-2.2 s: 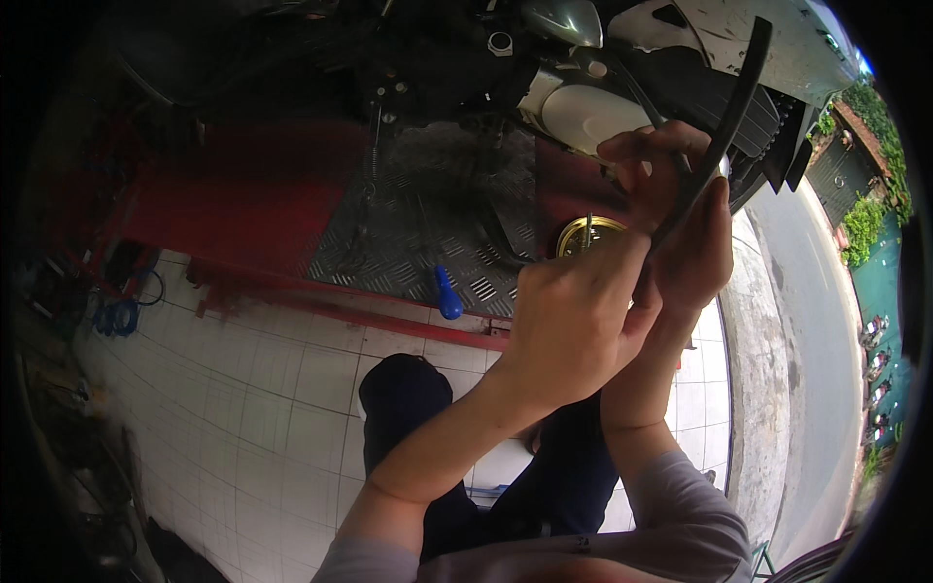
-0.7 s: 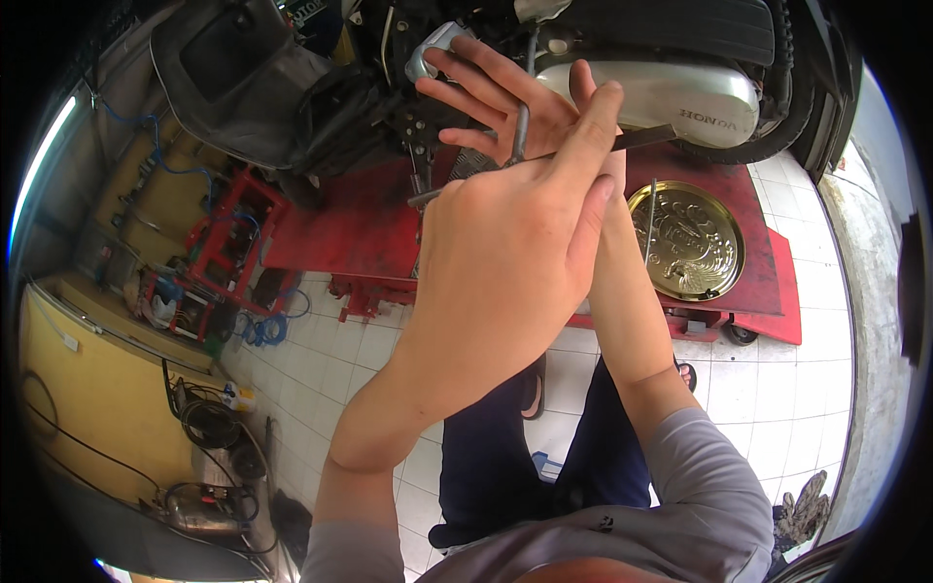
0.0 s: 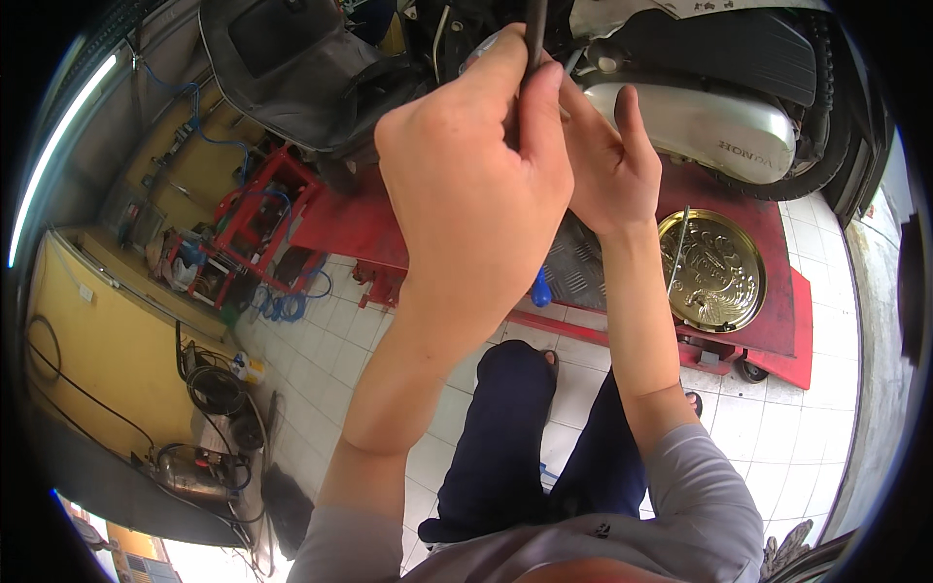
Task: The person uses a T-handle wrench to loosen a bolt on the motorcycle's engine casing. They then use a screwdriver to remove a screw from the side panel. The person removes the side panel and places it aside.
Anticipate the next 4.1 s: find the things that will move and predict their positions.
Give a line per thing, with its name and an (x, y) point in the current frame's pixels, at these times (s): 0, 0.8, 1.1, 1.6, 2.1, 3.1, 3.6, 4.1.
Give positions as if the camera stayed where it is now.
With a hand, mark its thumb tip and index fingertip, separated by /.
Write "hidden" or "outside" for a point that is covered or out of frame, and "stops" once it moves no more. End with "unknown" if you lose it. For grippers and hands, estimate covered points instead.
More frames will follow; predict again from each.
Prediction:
dark T-handle wrench: (535, 32) (615, 133) (653, 21) (608, 146) (587, 150) (615, 141) (602, 139) hidden
left hand: (546, 75)/(532, 52) (587, 241)/(558, 218) (657, 128)/(606, 36) (568, 240)/(523, 188) (673, 290)/(671, 190) (615, 200)/(556, 128) (604, 270)/(579, 188) (714, 192)/(709, 62)
right hand: (645, 77)/(524, 47) (736, 96)/(554, 70) (732, 105)/(583, 40) (725, 101)/(598, 5) (718, 98)/(590, 12) (730, 99)/(606, 1) (735, 97)/(607, 6) (712, 96)/(605, 11)

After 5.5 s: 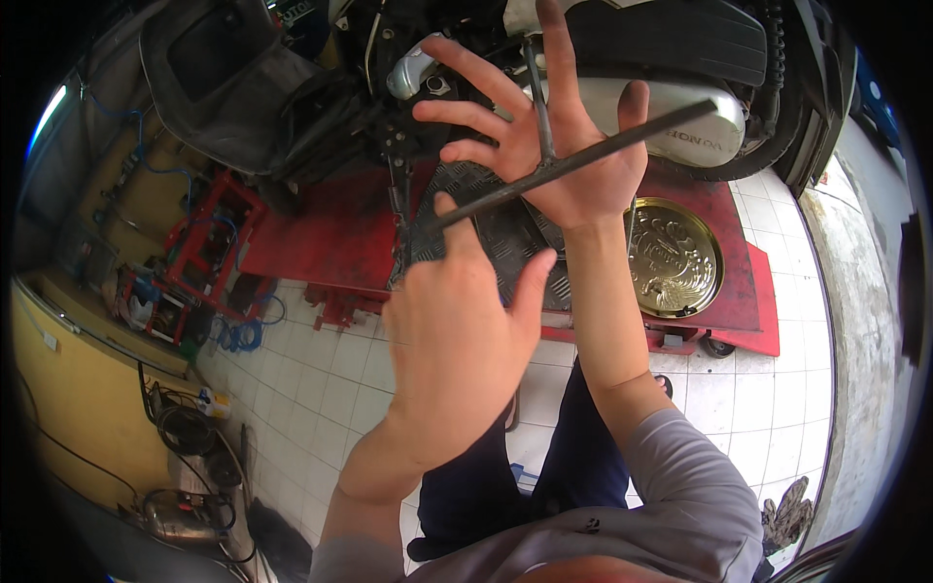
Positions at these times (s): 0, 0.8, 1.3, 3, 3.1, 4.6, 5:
dark T-handle wrench: (547, 157) (501, 157) (512, 167) (485, 138) (480, 138) (547, 318) (498, 273)
left hand: (532, 255)/(473, 206) (548, 247)/(564, 191) (560, 271)/(549, 171) (501, 138)/(467, 115) (498, 139)/(465, 115) (536, 332)/(532, 322) (519, 320)/(512, 316)
right hand: (661, 85)/outside (616, 82)/(507, 10) (615, 82)/(517, 9) (629, 80)/(528, 1) (626, 80)/(523, 2) (541, 305)/(542, 315) (641, 218)/(640, 219)

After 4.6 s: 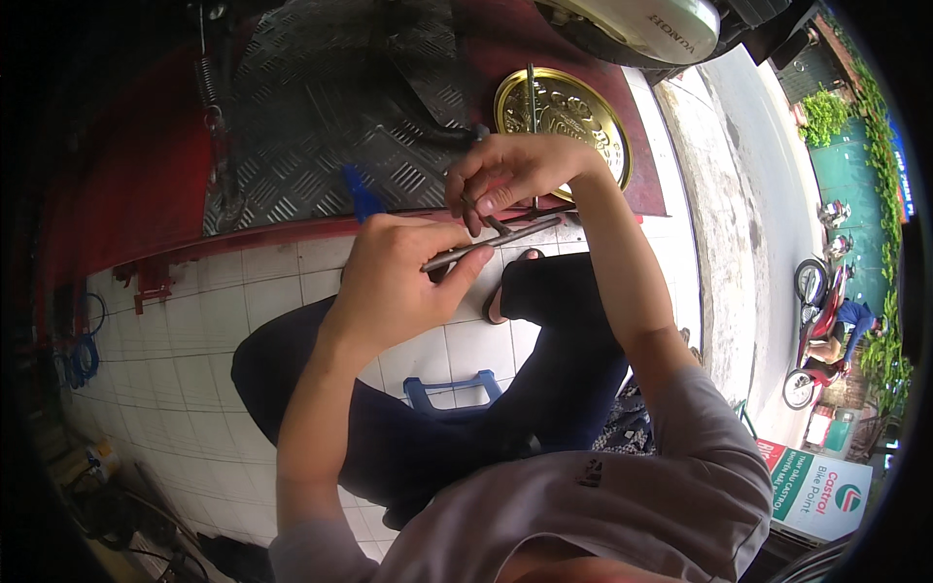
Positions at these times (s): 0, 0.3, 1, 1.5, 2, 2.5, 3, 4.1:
dark T-handle wrench: (500, 233) (388, 170) (365, 142) (366, 141) (361, 157) stops
blue-handled screwdriver: (354, 181) (354, 181) (354, 181) (342, 181) (333, 181) (309, 171) (519, 159) (643, 175)
left hand: (488, 256)/(472, 240) (427, 233)/(415, 229) (392, 192)/(382, 189) (388, 181)/(368, 180) (342, 185)/(314, 193) (322, 165)/(304, 196) (537, 161)/(498, 191) (572, 134)/(574, 118)
right hand: (475, 212)/(461, 221) (564, 94)/(553, 93) (567, 158)/(570, 159) (590, 158)/(588, 155) (613, 163)/(611, 159) (623, 144)/(618, 148) (610, 159)/(580, 187) (639, 181)/(627, 195)

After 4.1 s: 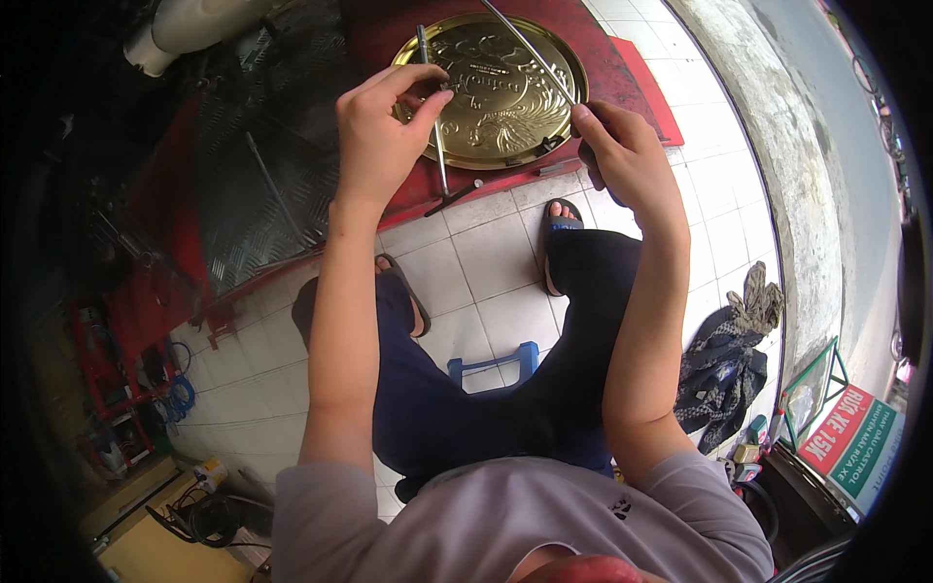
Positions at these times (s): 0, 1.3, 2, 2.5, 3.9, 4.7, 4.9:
blue-handled screwdriver: (571, 105) (386, 200) (395, 192) (398, 193) hidden hidden hidden
small dark screw: (445, 86) (266, 116) (271, 111) (272, 117) hidden hidden hidden
left hand: (447, 97)/(441, 77) (261, 145)/(272, 114) (263, 136)/(280, 109) (269, 135)/(282, 107) unknown
right hand: (575, 114)/(577, 135) (525, 206)/(548, 229) (516, 209)/(530, 224) (509, 214)/(522, 229) (827, 100)/(829, 52) unknown

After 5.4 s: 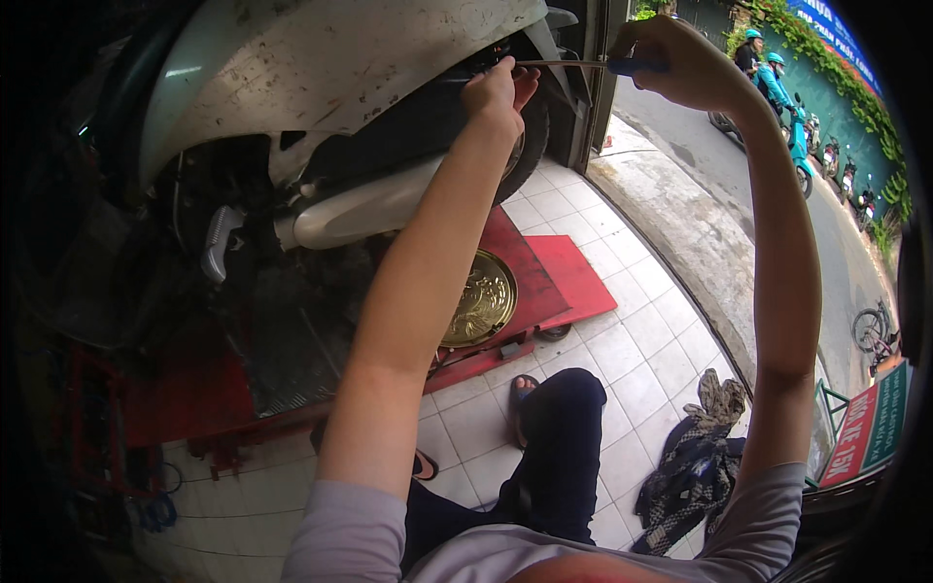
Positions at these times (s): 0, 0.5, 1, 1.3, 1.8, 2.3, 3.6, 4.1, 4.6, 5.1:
blue-handled screwdriver: (601, 64) (575, 142) (568, 129) (584, 128) (587, 134) (578, 135) (584, 124) (578, 130) (576, 125) (573, 121)
left hand: (511, 59)/(512, 67) (543, 105)/(564, 102) (533, 104)/(544, 105) (557, 115)/(564, 111) (588, 136)/(591, 132) (583, 136)/(593, 136) (582, 120)/(593, 127) (584, 118)/(595, 128) (578, 131)/(584, 128) (572, 115)/(590, 117)
right hand: (642, 79)/(619, 60) (579, 143)/(567, 129) (602, 180)/(605, 139) (634, 148)/(636, 170) (625, 167)/(638, 153) (620, 166)/(630, 150) (613, 170)/(637, 160) (616, 173)/(634, 152) (612, 162)/(633, 146) (601, 152)/(631, 162)

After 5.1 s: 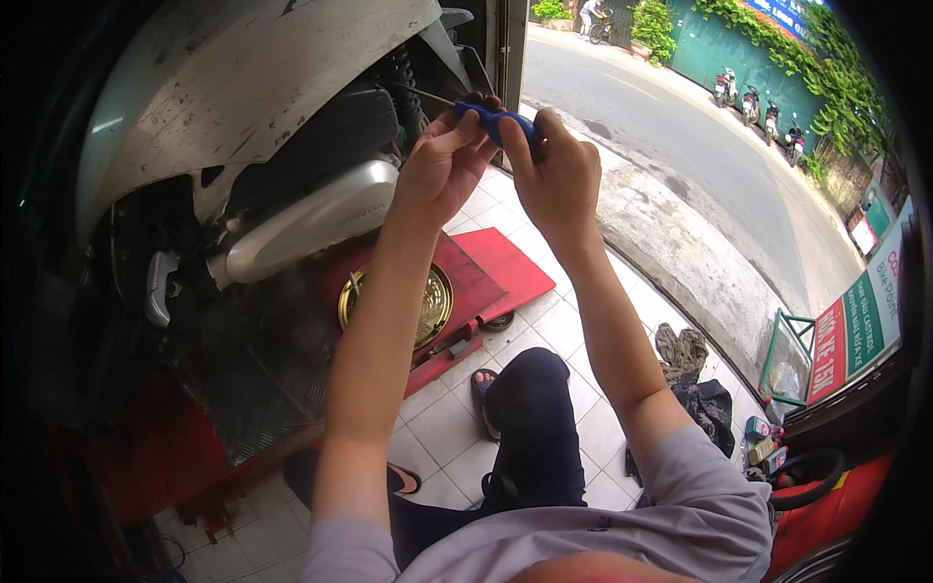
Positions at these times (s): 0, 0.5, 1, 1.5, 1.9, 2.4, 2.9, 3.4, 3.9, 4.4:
right hand: (496, 133)/(528, 136) (498, 143)/(524, 129) (497, 135)/(531, 132) (510, 126)/(531, 136) (501, 134)/(525, 123) (508, 135)/(521, 120) (500, 141)/(515, 121) (496, 131)/(520, 117) (498, 128)/(530, 135) (490, 136)/(517, 112)

